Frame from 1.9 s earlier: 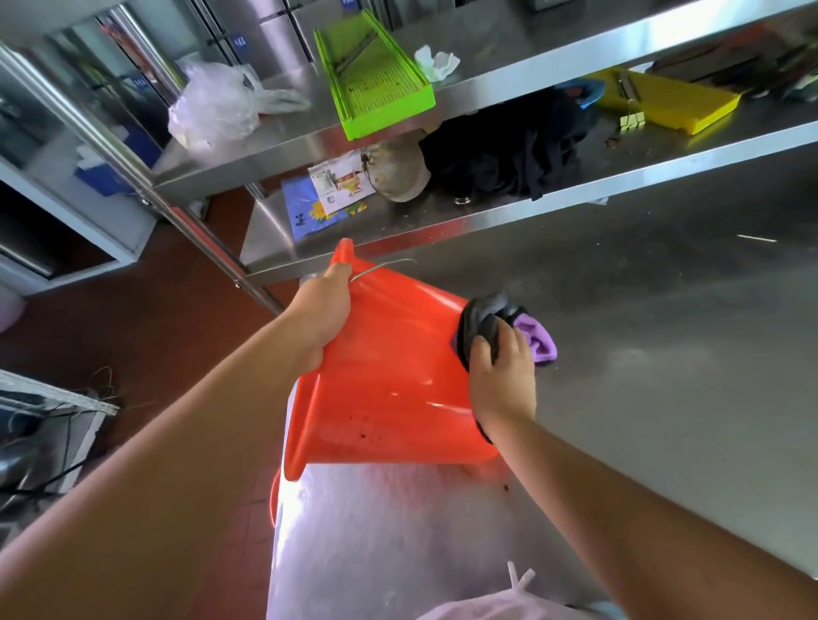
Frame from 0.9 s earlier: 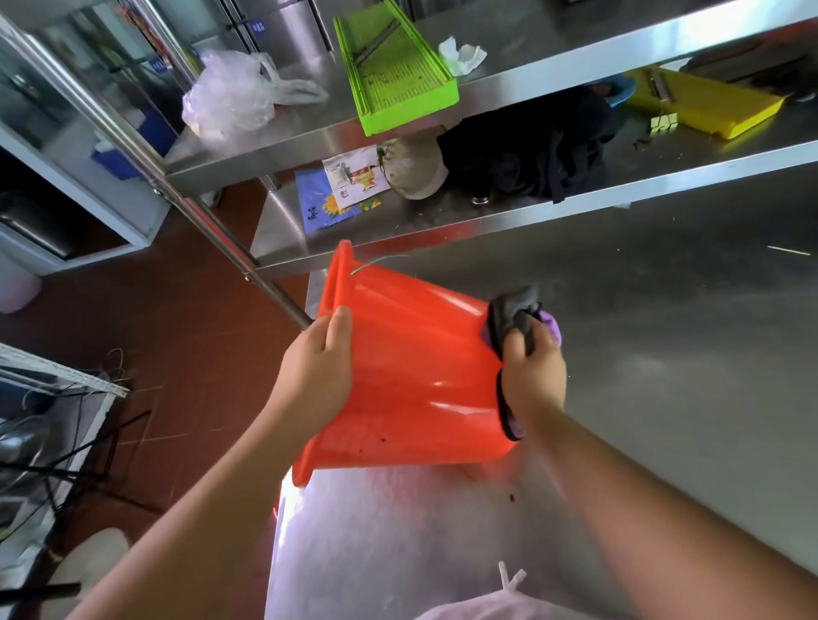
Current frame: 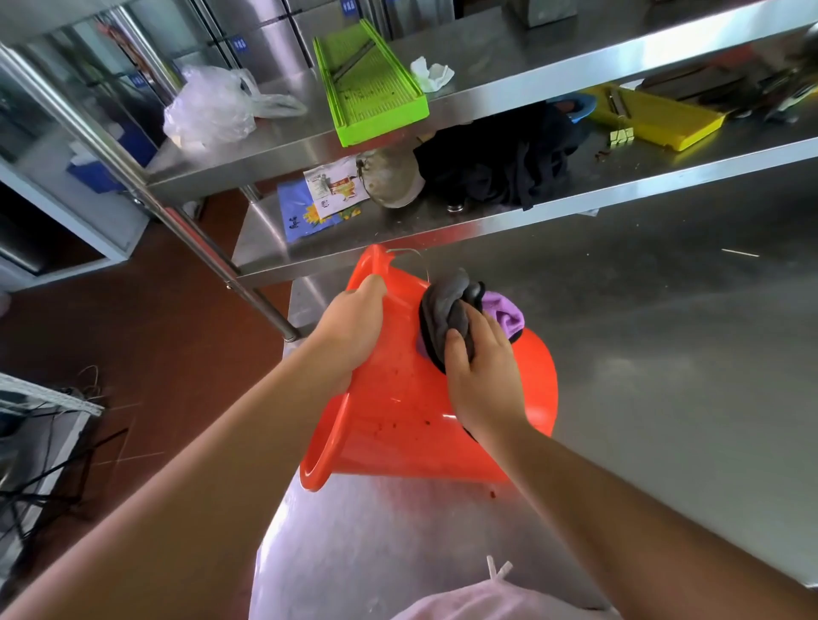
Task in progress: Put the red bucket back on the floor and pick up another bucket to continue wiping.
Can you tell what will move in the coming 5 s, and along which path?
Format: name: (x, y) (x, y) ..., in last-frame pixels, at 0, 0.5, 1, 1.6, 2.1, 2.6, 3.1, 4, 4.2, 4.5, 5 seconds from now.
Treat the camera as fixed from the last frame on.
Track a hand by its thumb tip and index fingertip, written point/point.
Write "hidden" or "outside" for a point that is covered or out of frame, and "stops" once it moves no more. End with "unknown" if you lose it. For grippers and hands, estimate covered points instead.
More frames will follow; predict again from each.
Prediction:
red plastic bucket with wire handle: (419, 384) (428, 380) (444, 367) (447, 357) (440, 355) (442, 354) (422, 353) (421, 349) (416, 374) (420, 379) (433, 388)
gray and purple cleaning cloth: (464, 320) (487, 321) (452, 312) (549, 335) (458, 321) (486, 307) (530, 337) (525, 337) (533, 348) (536, 358) (445, 308)
left hand: (380, 287)/(386, 314) (358, 335)/(361, 375) (382, 293)/(386, 314) (392, 279)/(400, 313) (365, 277)/(377, 303) (380, 278)/(381, 274) (366, 241)/(360, 282) (355, 296)/(362, 336) (363, 278)/(365, 300) (379, 278)/(389, 306) (391, 274)/(414, 302)
right hand: (457, 332)/(457, 306) (480, 324)/(477, 304) (445, 356)/(448, 321) (537, 323)/(522, 320) (453, 359)/(455, 327) (469, 321)/(464, 303) (513, 351)/(519, 332) (539, 317)/(544, 311) (535, 331)/(539, 318) (536, 341)/(537, 328) (425, 335)/(424, 304)

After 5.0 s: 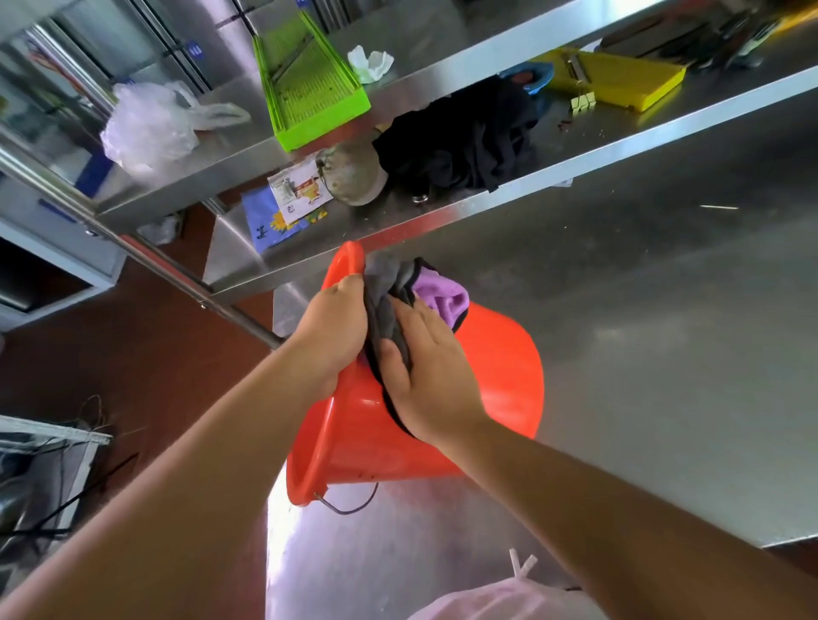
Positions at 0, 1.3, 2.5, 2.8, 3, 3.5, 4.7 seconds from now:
red plastic bucket with wire handle: (406, 390) (390, 378) (396, 366) (401, 351) (413, 364) (413, 378) (397, 373)
gray and purple cleaning cloth: (409, 307) (506, 356) (480, 312) (503, 311) (499, 334) (529, 367) (465, 345)
left hand: (349, 279)/(377, 304) (326, 256)/(347, 286) (337, 324)/(353, 328) (352, 366)/(373, 400) (339, 316)/(349, 366) (350, 283)/(357, 322) (336, 262)/(354, 282)
right hand: (390, 338)/(388, 305) (500, 383)/(500, 344) (456, 308)/(463, 304) (478, 293)/(488, 301) (489, 307)/(505, 292) (521, 347)/(526, 348) (453, 378)/(452, 325)

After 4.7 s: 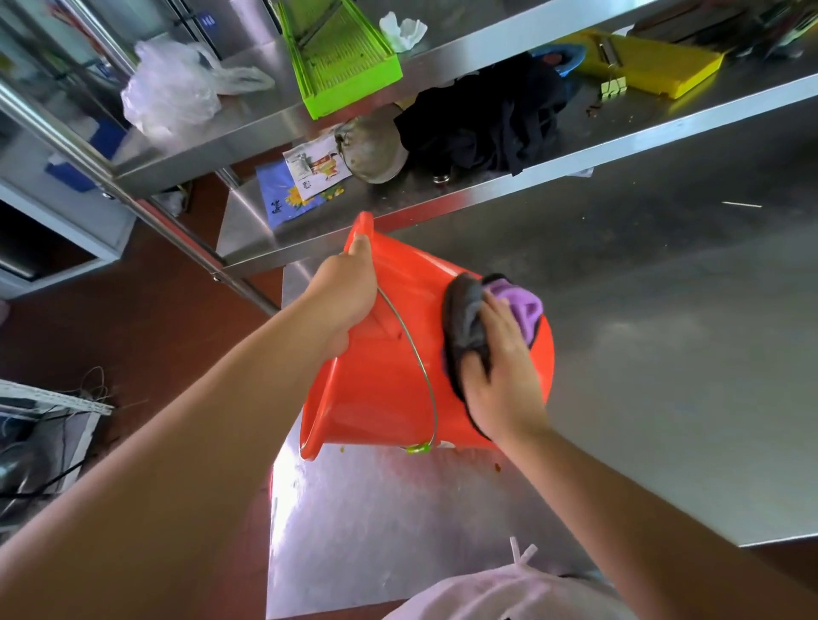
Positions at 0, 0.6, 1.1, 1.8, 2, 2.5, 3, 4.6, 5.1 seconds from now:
red plastic bucket with wire handle: (415, 352) (415, 352) (407, 353) (423, 355) (418, 356) (434, 352) (427, 356) (469, 390) (481, 387)
gray and purple cleaning cloth: (486, 326) (398, 318) (527, 346) (409, 296) (494, 318) (519, 336) (461, 304) (720, 394) (647, 308)
left hand: (361, 235)/(375, 258) (356, 230)/(363, 282) (346, 236)/(354, 280) (366, 243)/(379, 288) (362, 253)/(384, 299) (400, 258)/(397, 302) (397, 269)/(386, 317) (519, 472)/(476, 440) (498, 540)/(464, 495)
right hand: (472, 358)/(473, 306) (394, 359)/(391, 303) (528, 352)/(529, 324) (416, 314)/(403, 275) (489, 294)/(481, 288) (511, 287)/(503, 293) (453, 272)/(443, 267) (756, 347)/(703, 324) unknown

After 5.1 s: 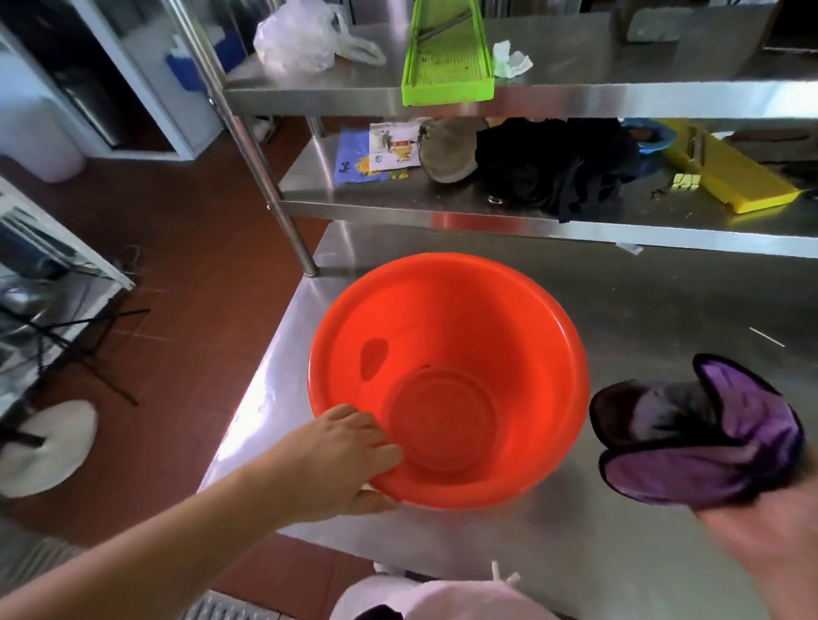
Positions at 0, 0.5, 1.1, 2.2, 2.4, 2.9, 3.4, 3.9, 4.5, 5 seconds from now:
red plastic bucket with wire handle: (447, 381) (449, 384) (435, 382) (459, 388) (466, 380) (436, 378) (437, 375) (437, 376) (441, 380) (437, 400)
gray and purple cleaning cloth: (616, 375) (585, 279) (354, 278) (535, 315) (526, 310) (453, 274) (470, 280) (540, 375) (517, 320) (486, 305)
left hand: (404, 505)/(395, 462) (317, 333)/(329, 355) (334, 302)/(346, 316) (343, 307)/(349, 329) (341, 321)/(341, 346) (379, 265)/(359, 277) (383, 263)/(363, 275) (371, 271)/(353, 286) (356, 283)/(336, 304) (400, 272)/(381, 275)

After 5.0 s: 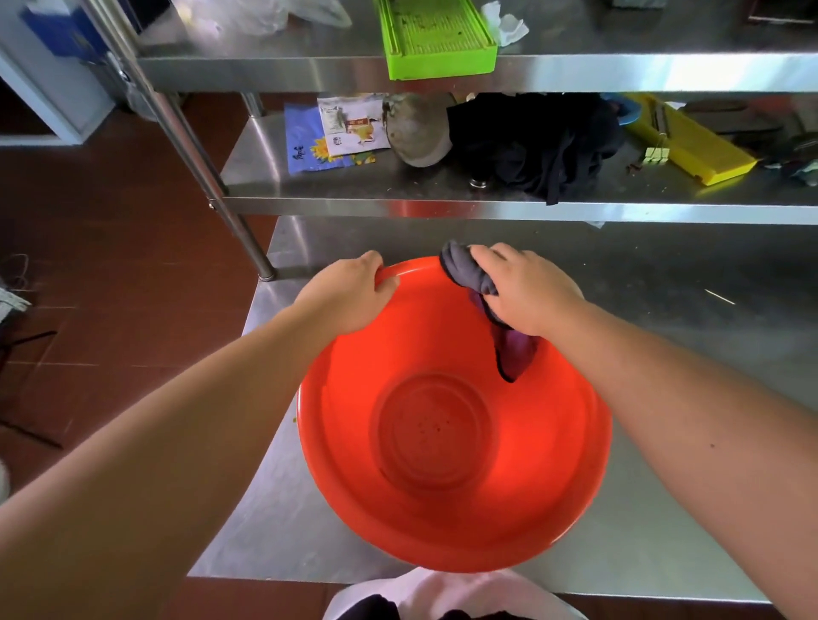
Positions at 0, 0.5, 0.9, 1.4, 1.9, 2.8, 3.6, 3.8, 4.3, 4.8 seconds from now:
red plastic bucket with wire handle: (452, 414) (461, 414) (454, 417) (456, 392) (447, 421) (467, 399) (456, 411) (457, 409) (459, 406) (467, 409)
gray and purple cleaning cloth: (491, 304) (538, 333) (570, 393) (557, 357) (558, 379) (364, 445) (538, 373) (500, 305) (445, 516) (349, 402)
left hand: (393, 277)/(369, 282) (383, 279)/(358, 302) (367, 289)/(346, 310) (331, 309)/(322, 336) (339, 295)/(325, 338) (350, 297)/(338, 332) (377, 287)/(388, 283) (376, 289)/(384, 281) (379, 286)/(385, 287) (374, 275)/(390, 276)
right hand: (489, 293)/(475, 255) (540, 320)/(557, 303) (574, 397)/(605, 377) (571, 346)/(583, 325) (569, 390)/(576, 359) (325, 415)/(337, 426) (557, 410)/(547, 403) (515, 325)/(513, 330) (448, 517)/(462, 536) (342, 389)/(342, 392)

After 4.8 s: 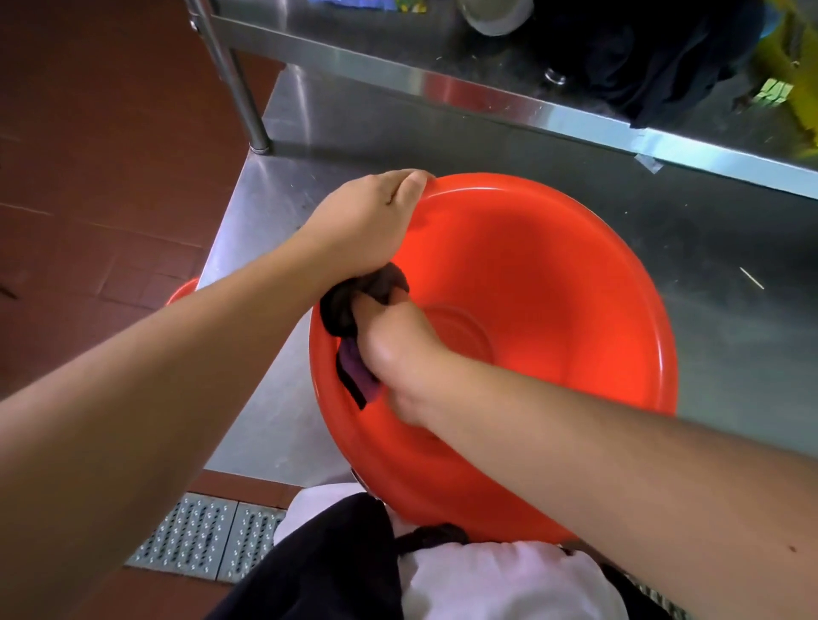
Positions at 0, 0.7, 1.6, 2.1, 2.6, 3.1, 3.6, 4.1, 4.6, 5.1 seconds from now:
red plastic bucket with wire handle: (491, 358) (487, 359) (495, 361) (495, 360) (499, 358) (506, 361) (504, 366) (498, 379) (498, 370) (509, 376)
gray and purple cleaning cloth: (358, 326) (540, 265) (375, 356) (427, 443) (515, 340) (422, 424) (385, 355) (543, 337) (556, 376) (539, 379)
left hand: (415, 173)/(430, 179) (428, 197)/(431, 190) (431, 197)/(441, 185) (427, 198)/(436, 184) (430, 197)/(437, 189) (441, 199)/(448, 189) (446, 195)/(454, 185) (457, 203)/(466, 180) (449, 199)/(465, 147) (358, 344)/(331, 335)
right hand: (353, 311)/(349, 312) (548, 283)/(549, 295) (376, 369)/(377, 373) (451, 450)/(446, 445) (506, 352)/(507, 344) (411, 425)/(396, 424) (376, 352)/(385, 360) (530, 361)/(531, 343) (580, 377)/(553, 376) (568, 375)/(537, 374)

